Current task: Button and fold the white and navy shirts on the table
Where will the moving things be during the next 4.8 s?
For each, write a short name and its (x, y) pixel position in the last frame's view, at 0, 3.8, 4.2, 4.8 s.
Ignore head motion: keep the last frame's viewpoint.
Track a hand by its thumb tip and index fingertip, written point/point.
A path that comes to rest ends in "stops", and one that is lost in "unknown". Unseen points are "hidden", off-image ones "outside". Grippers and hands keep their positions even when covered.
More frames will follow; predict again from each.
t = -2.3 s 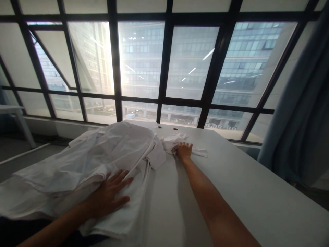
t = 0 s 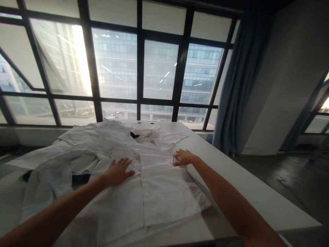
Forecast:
white button-up shirt: (139, 185) (149, 162) (153, 183) (153, 183)
left hand: (133, 172)/(132, 161) (135, 136)/(134, 137) (142, 145)/(141, 142) (135, 175)/(139, 163)
right hand: (174, 166)/(173, 158) (161, 131)/(160, 131) (149, 134)/(141, 140) (150, 162)/(148, 166)

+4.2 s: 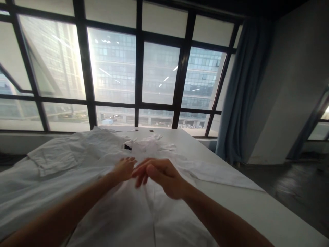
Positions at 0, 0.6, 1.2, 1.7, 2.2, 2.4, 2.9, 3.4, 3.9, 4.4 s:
white button-up shirt: (150, 202) (150, 202) (150, 202) (155, 239) (155, 231) (155, 223) (150, 198) (152, 203) (152, 206) (152, 208)
left hand: (137, 166)/(137, 162) (124, 226)/(132, 198) outside/(130, 224) unknown
right hand: (148, 169)/(135, 177) outside (185, 225)/(178, 192) (185, 176)/(186, 166) unknown

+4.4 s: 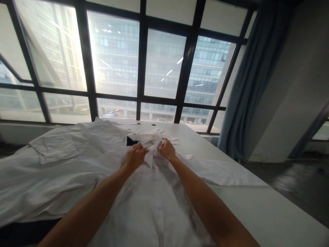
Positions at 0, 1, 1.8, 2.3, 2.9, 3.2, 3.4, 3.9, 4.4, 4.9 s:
white button-up shirt: (155, 199) (157, 196) (157, 196) (157, 196) (158, 196) (157, 193) (158, 191) (156, 195) stops
left hand: (148, 150)/(148, 150) (150, 155)/(147, 148) (143, 148)/(143, 148) (141, 146)/(142, 145) (145, 151)/(144, 148) (142, 147)/(143, 148) (141, 146)/(142, 149) (140, 146)/(140, 149) (140, 146)/(140, 149) (140, 146)/(141, 145)
right hand: (160, 146)/(162, 139) (155, 150)/(155, 151) (164, 151)/(164, 152) (163, 157)/(164, 153) (167, 149)/(164, 144) (170, 150)/(165, 143) (171, 152)/(165, 142) (168, 153)/(165, 148) (172, 151)/(166, 141) (167, 150)/(164, 145)

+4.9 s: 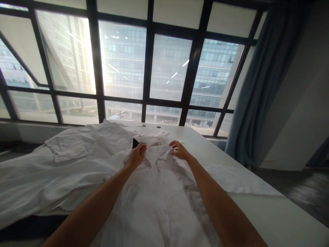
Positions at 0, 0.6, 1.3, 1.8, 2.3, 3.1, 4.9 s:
white button-up shirt: (162, 199) (162, 199) (163, 199) (163, 200) (164, 201) (162, 205) (165, 217)
left hand: (146, 148)/(147, 147) (143, 153)/(149, 152) (147, 154)/(153, 153) (143, 150)/(148, 150) (149, 152)/(147, 150) (152, 163)/(152, 157) unknown
right hand: (172, 153)/(169, 148) (174, 152)/(172, 151) (154, 158)/(156, 158) (163, 155)/(160, 155) (174, 152)/(173, 150) (166, 160)/(164, 156) (162, 178)/(165, 178)

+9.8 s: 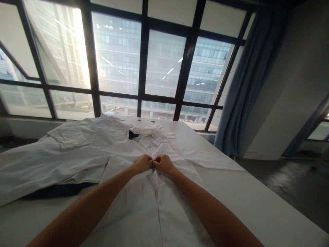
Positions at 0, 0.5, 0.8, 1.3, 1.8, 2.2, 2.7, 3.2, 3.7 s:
left hand: (151, 161)/(151, 167) (152, 162)/(151, 167) (152, 160)/(150, 164) (152, 161)/(153, 158) (149, 155)/(149, 149) (143, 149)/(142, 144) (155, 172)/(155, 171) (152, 170)/(152, 172) (155, 167)/(155, 171)
right hand: (154, 162)/(154, 164) (155, 161)/(155, 163) (156, 160)/(154, 162) (157, 160)/(156, 161) (161, 156)/(166, 149) (164, 148)/(169, 144) (157, 169)/(159, 169) (153, 174)/(158, 174) (160, 166)/(159, 169)

